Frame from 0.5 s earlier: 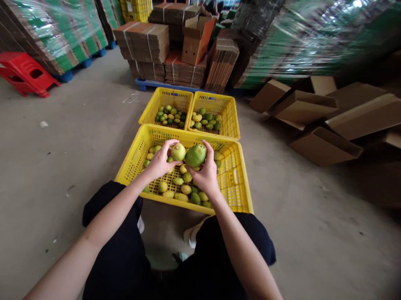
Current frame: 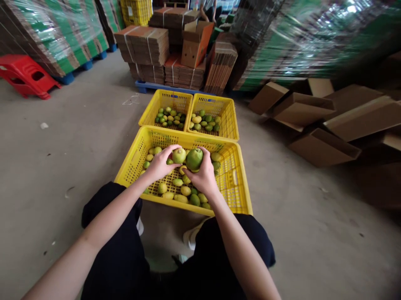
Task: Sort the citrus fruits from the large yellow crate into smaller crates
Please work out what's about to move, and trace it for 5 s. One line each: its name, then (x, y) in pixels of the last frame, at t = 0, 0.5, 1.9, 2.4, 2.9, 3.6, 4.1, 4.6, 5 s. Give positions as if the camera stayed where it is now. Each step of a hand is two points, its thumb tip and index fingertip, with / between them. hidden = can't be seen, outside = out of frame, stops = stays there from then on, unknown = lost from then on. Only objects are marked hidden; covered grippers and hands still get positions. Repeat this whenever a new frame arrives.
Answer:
small yellow lemon: (179, 155) (184, 152) (128, 169) (154, 163) (166, 158) (169, 171) (170, 172) (171, 175) (169, 170)
large green citrus: (194, 159) (200, 159) (202, 187) (202, 187) (196, 171) (204, 181) (203, 183) (197, 186) (191, 181)
left hand: (181, 163)/(182, 149) (186, 165)/(181, 147) (129, 164)/(135, 167) (152, 160)/(161, 157) (168, 150)/(169, 154) (173, 161)/(173, 163) (169, 162)/(176, 164) (173, 164)/(176, 168) (170, 162)/(173, 164)
right hand: (184, 167)/(195, 148) (192, 157)/(201, 153) (205, 181)/(197, 181) (204, 170)/(198, 176) (198, 159)/(197, 162) (204, 167)/(203, 170) (204, 169)/(203, 171) (195, 172)/(196, 173) (188, 168)/(190, 169)

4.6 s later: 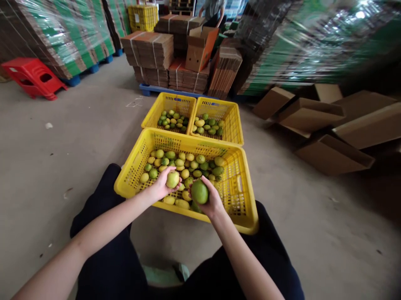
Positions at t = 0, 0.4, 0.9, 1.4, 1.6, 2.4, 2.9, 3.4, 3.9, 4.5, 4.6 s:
large green citrus: (199, 192) (193, 186) (195, 183) stops
left hand: (175, 167)/(178, 172) (172, 165)/(175, 167) (169, 166)/(171, 166) (167, 167)/(172, 166) (168, 164)/(173, 164) (170, 165)/(178, 166) (177, 167)/(180, 170) (172, 167)/(177, 169) (169, 168)/(177, 168) (173, 166)/(177, 170) (172, 167)/(177, 171)

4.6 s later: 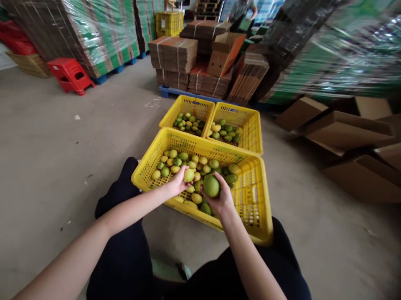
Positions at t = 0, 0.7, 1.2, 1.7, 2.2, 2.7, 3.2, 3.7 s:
large green citrus: (211, 186) (211, 188) (210, 186) (209, 186) (212, 185) (208, 186) (218, 194) (220, 189)
right hand: (212, 173)/(214, 175) (212, 180)/(212, 179) (212, 173)/(211, 176) (214, 173)/(209, 176) (213, 173)/(208, 176) (210, 176)/(206, 176) (219, 182)/(215, 186) (226, 180)/(221, 180)

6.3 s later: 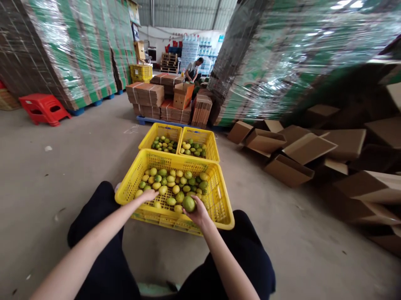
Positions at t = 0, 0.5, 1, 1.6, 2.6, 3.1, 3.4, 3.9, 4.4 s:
large green citrus: (189, 203) (188, 183) hidden hidden hidden hidden hidden hidden hidden
smooth large yellow lemon: hidden hidden hidden hidden (162, 200) (162, 202) (162, 201) (166, 177) (175, 178)
blemished large yellow lemon: (175, 189) (175, 189) (175, 189) (175, 189) hidden hidden (170, 188) (191, 179) (192, 179)
left hand: (162, 191)/(160, 189) (155, 198)/(154, 203) (155, 198)/(154, 202) (156, 199)/(156, 204) (164, 205)/(160, 195) (165, 206)/(159, 197) (165, 204)/(159, 197) (169, 185)/(165, 175) (180, 185)/(176, 171)
right hand: (190, 196)/(187, 197) (188, 176)/(184, 176) (184, 194)/(183, 194) (176, 196)/(177, 189) (165, 188)/(165, 196) unknown

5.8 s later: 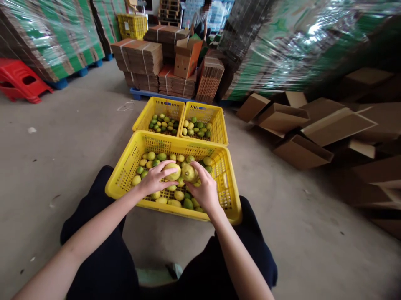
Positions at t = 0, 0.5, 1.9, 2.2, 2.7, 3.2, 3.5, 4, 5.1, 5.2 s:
smooth large yellow lemon: (172, 172) (173, 174) (168, 171) (167, 175) (164, 176) (167, 175) (168, 174) (168, 170) (165, 174) (166, 173)
blemished large yellow lemon: (189, 172) (188, 173) (187, 176) (185, 180) (182, 180) (184, 179) (184, 179) (184, 172) (181, 177) (183, 177)
left hand: (176, 183)/(177, 170) (178, 184)/(179, 169) (170, 166)/(173, 160) (168, 164)/(172, 165) (164, 163)/(168, 171) (166, 161)/(170, 172) (168, 161)/(171, 169) (170, 161)/(173, 169) (163, 160)/(174, 176) (162, 160)/(175, 176)
right hand: (188, 179)/(187, 163) (195, 181)/(186, 164) (184, 173)/(185, 166) (184, 170)/(180, 168) (185, 170)/(173, 180) (187, 167)/(177, 179) (187, 167)/(177, 179) (182, 168)/(180, 176) (184, 167)/(175, 182) (183, 169)/(177, 180)

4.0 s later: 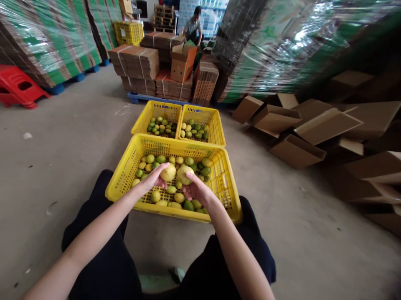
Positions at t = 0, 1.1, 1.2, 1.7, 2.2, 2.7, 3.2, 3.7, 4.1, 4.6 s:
smooth large yellow lemon: (168, 172) (165, 177) (167, 176) (170, 174) (176, 177) (176, 179) (178, 182) (179, 178) (179, 170) (169, 176)
blemished large yellow lemon: (185, 174) (182, 179) (184, 179) (188, 177) (193, 176) (195, 178) (196, 180) (198, 182) (195, 179) (186, 182)
left hand: (171, 163)/(173, 172) (163, 163)/(174, 179) (162, 163)/(175, 178) (169, 163)/(176, 174) (168, 180)/(181, 175) (168, 182)/(178, 179) (171, 185)/(178, 179) (177, 196)/(178, 165) (177, 182)/(177, 165) (168, 167)/(172, 168)
right hand: (183, 170)/(180, 178) (184, 169)/(175, 184) (184, 171)/(178, 182) (197, 163)/(179, 169) (183, 179)/(188, 167) (184, 185)/(190, 170) (180, 190)/(190, 167) (189, 181)/(189, 170) (196, 164)/(193, 167) (188, 166)/(185, 170)

